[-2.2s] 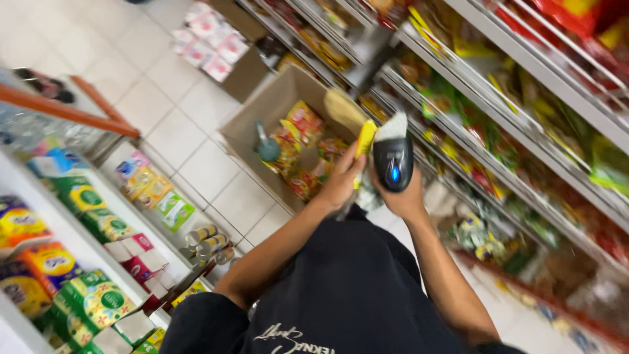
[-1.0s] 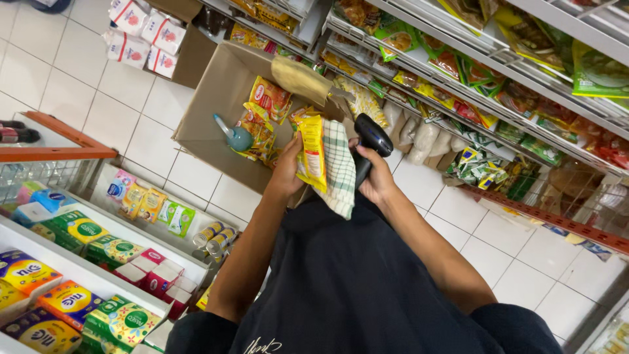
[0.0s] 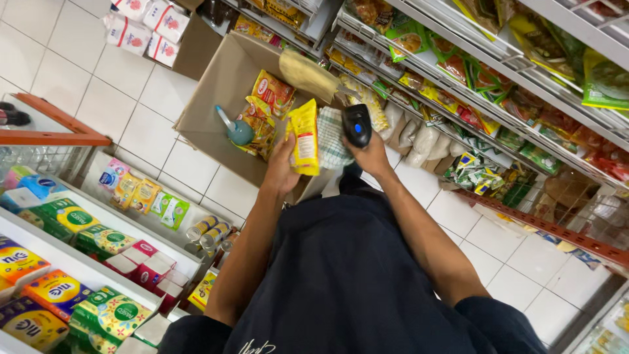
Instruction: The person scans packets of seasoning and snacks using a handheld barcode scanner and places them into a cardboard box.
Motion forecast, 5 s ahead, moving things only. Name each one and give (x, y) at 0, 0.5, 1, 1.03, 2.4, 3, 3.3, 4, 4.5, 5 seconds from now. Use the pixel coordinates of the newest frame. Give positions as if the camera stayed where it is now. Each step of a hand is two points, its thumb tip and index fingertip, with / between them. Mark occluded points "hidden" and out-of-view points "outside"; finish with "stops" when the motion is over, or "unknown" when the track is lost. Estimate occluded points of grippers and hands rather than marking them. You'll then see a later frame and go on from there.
black handheld barcode scanner: (357, 126) (386, 117) (441, 117) (445, 117) outside outside hidden outside (507, 78) (352, 119)
green and white checked cloth: (331, 138) (335, 143) (339, 149) stops
yellow Sasa seasoning packet: (305, 138) (333, 154) (370, 145) (373, 146) outside hidden hidden hidden hidden hidden
left hand: (290, 135)/(304, 129) (340, 148)/(362, 173) (353, 157)/(358, 138) (354, 158)/(360, 139) (628, 108)/outside unknown
right hand: (343, 140)/(348, 129) (359, 137)/(367, 120) (402, 139)/(417, 125) (406, 139)/(421, 125) (615, 130)/outside outside unknown

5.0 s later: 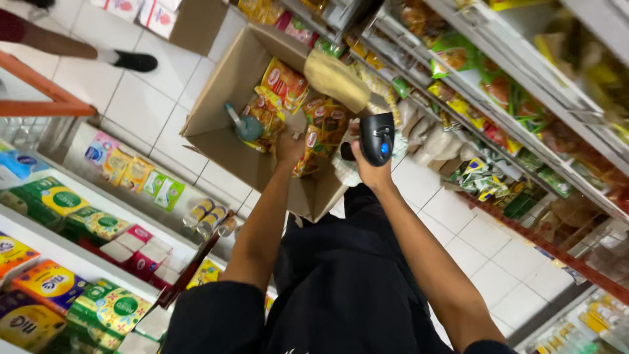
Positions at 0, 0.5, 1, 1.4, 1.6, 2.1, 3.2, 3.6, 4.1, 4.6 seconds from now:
black handheld barcode scanner: (376, 139) (397, 149) (387, 137) (412, 166) (432, 185) (482, 232) (551, 269) (588, 287) (561, 273) (574, 263)
yellow Sasa seasoning packet: hidden hidden (325, 126) (331, 179) (373, 192) (430, 223) (529, 253) (546, 274) (515, 263) (479, 236)
yellow Sasa seasoning packet: hidden hidden (316, 126) (294, 161) (341, 166) (408, 189) (478, 248) (474, 250) (480, 250) (520, 247)
left hand: (305, 130)/(300, 126) (323, 131)/(313, 111) (317, 135)/(311, 125) (312, 170)/(308, 146) (361, 180)/(357, 153) (410, 194)/(418, 171) (473, 228)/(490, 228) (477, 236)/(490, 231) (480, 243)/(492, 235) (507, 271)/(517, 233)
right hand: (353, 142)/(359, 133) (381, 149)/(369, 144) (370, 137)/(360, 134) (385, 179)/(389, 160) (404, 205)/(412, 177) (438, 240)/(465, 211) (510, 272)/(519, 267) (542, 284)/(552, 279) (523, 279)/(528, 267) (525, 262)/(541, 257)

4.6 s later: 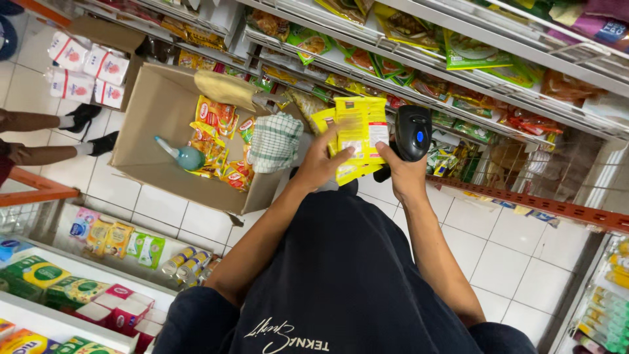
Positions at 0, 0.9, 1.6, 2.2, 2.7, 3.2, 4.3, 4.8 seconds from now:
black handheld barcode scanner: (413, 133) (375, 157) (365, 160) (421, 128) (402, 137) (399, 140) (423, 158) (420, 163)
yellow Sasa seasoning packet: (327, 133) (308, 104) (304, 111) (331, 145) (355, 146) (348, 144) (366, 124) (364, 132)
yellow Sasa seasoning packet: (362, 132) (344, 95) (337, 102) (376, 131) (381, 132) (366, 177) (382, 160) (385, 162)
left hand: (354, 151)/(347, 117) (346, 138)/(344, 104) (342, 141)/(338, 111) (334, 143)/(319, 109) (354, 137)/(358, 133) (341, 132)/(350, 137) (368, 160)/(362, 125) (367, 148)/(363, 131)
right hand: (379, 146)/(390, 139) (354, 172)/(358, 166) (344, 176)/(350, 170) (387, 139)/(405, 116) (378, 149)/(388, 133) (371, 154)/(379, 140) (386, 165)/(399, 160) (385, 167)/(396, 161)

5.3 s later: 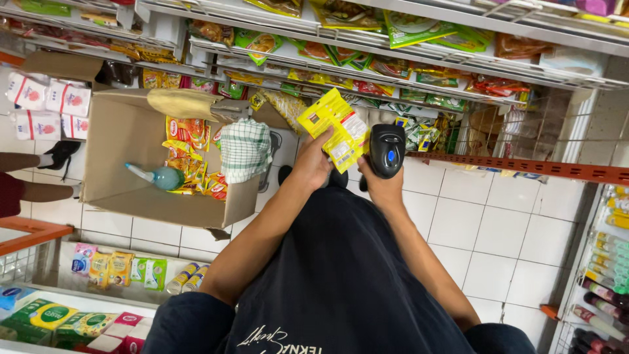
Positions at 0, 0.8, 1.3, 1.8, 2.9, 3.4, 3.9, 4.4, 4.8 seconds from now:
black handheld barcode scanner: (386, 150) (364, 176) (261, 142) (306, 131) (401, 135) (405, 150) (414, 150) (433, 150) (446, 153)
green and white checked cloth: (245, 149) (245, 149) (245, 149) (271, 134) (375, 138) (393, 118) (381, 160) (392, 163) (400, 155)
yellow Sasa seasoning packet: (333, 128) (318, 127) (209, 195) (216, 157) (372, 96) (384, 93) (373, 119) (384, 126) (369, 132)
yellow Sasa seasoning packet: (358, 153) hidden hidden hidden hidden (413, 91) (401, 106) (411, 120) (402, 132)
left hand: (329, 130)/(332, 123) (311, 129)/(311, 121) (198, 194)/(202, 189) (201, 156)/(210, 151) (374, 119)/(385, 110) (383, 115)/(392, 105) (374, 121)/(385, 117) (382, 129)/(395, 124) (348, 113)/(366, 116)
right hand: (359, 160)/(366, 153) (355, 198)/(363, 192) (257, 162)/(255, 154) (288, 146)/(293, 135) (378, 145)/(390, 133) (387, 154)/(400, 139) (393, 154)/(403, 145) (403, 153)/(412, 144) (417, 160)/(429, 147)

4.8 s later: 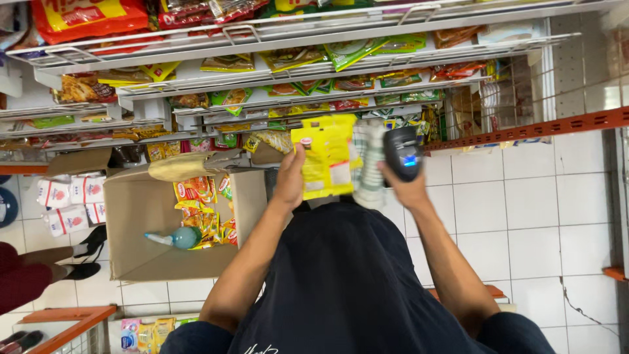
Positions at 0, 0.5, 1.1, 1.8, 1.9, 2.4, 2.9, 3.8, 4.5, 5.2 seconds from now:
black handheld barcode scanner: (403, 154) (413, 152) (395, 155) (398, 148) (402, 149) (396, 142) (361, 150) (397, 137) (348, 148) (321, 154)
green and white checked cloth: (370, 165) (382, 149) (374, 122) (382, 203) (385, 206) (376, 199) (350, 187) (363, 161) (326, 176) (293, 186)
yellow Sasa seasoning packet: (325, 156) (344, 166) (350, 170) (352, 170) (356, 171) (353, 161) (331, 140) (325, 164) (308, 161) (263, 178)
yellow Sasa seasoning packet: (354, 148) (363, 130) hidden hidden hidden (331, 197) (322, 147) (322, 203) (320, 159) (289, 193)
left hand: (300, 146)/(319, 142) (316, 149)/(339, 146) (317, 148)/(346, 138) (340, 156)/(352, 150) (334, 157)/(347, 151) (339, 155)/(342, 143) (329, 144)/(331, 137) (304, 151)/(314, 142) (307, 156)/(323, 158) (273, 193)/(281, 179)
right hand: (379, 168)/(387, 153) (383, 161)/(395, 151) (371, 173)/(380, 154) (372, 171)/(375, 145) (377, 169)/(379, 146) (368, 166)/(378, 139) (350, 167)/(358, 158) (370, 161)/(377, 136) (322, 171)/(334, 155) (304, 179)/(309, 170)

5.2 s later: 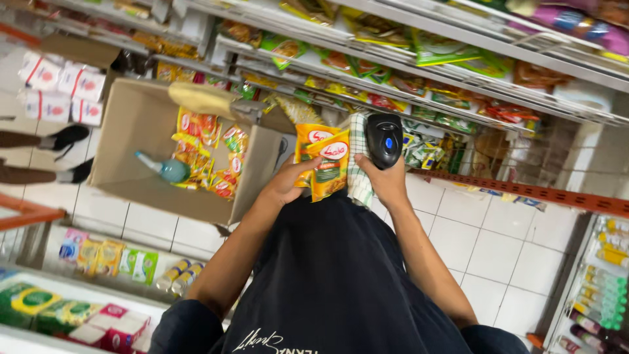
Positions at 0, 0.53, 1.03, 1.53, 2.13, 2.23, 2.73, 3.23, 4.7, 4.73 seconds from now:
black handheld barcode scanner: (383, 141) (275, 118) (267, 134) (312, 137) (431, 125) (462, 110) (575, 3) outside outside outside
green and white checked cloth: (359, 162) (236, 152) (222, 134) (233, 155) (252, 191) stops
yellow Sasa seasoning packet: (311, 140) (170, 169) (181, 144) (240, 127) (272, 138) (287, 134) outside outside outside outside
yellow Sasa seasoning packet: (330, 165) (202, 178) (209, 158) (262, 145) (351, 97) (368, 67) outside outside hidden hidden
left hand: (316, 159)/(325, 149) (183, 179)/(199, 162) (194, 158)/(208, 145) (248, 139)/(263, 130) (273, 147)/(295, 106) (285, 150)/(312, 93) (313, 17)/outside outside outside outside
right hand: (356, 158)/(363, 151) (266, 144)/(265, 128) (256, 149)/(262, 140) (289, 157)/(298, 134) (374, 127)/(398, 102) (393, 108)/(420, 85) (452, 13)/outside outside outside outside

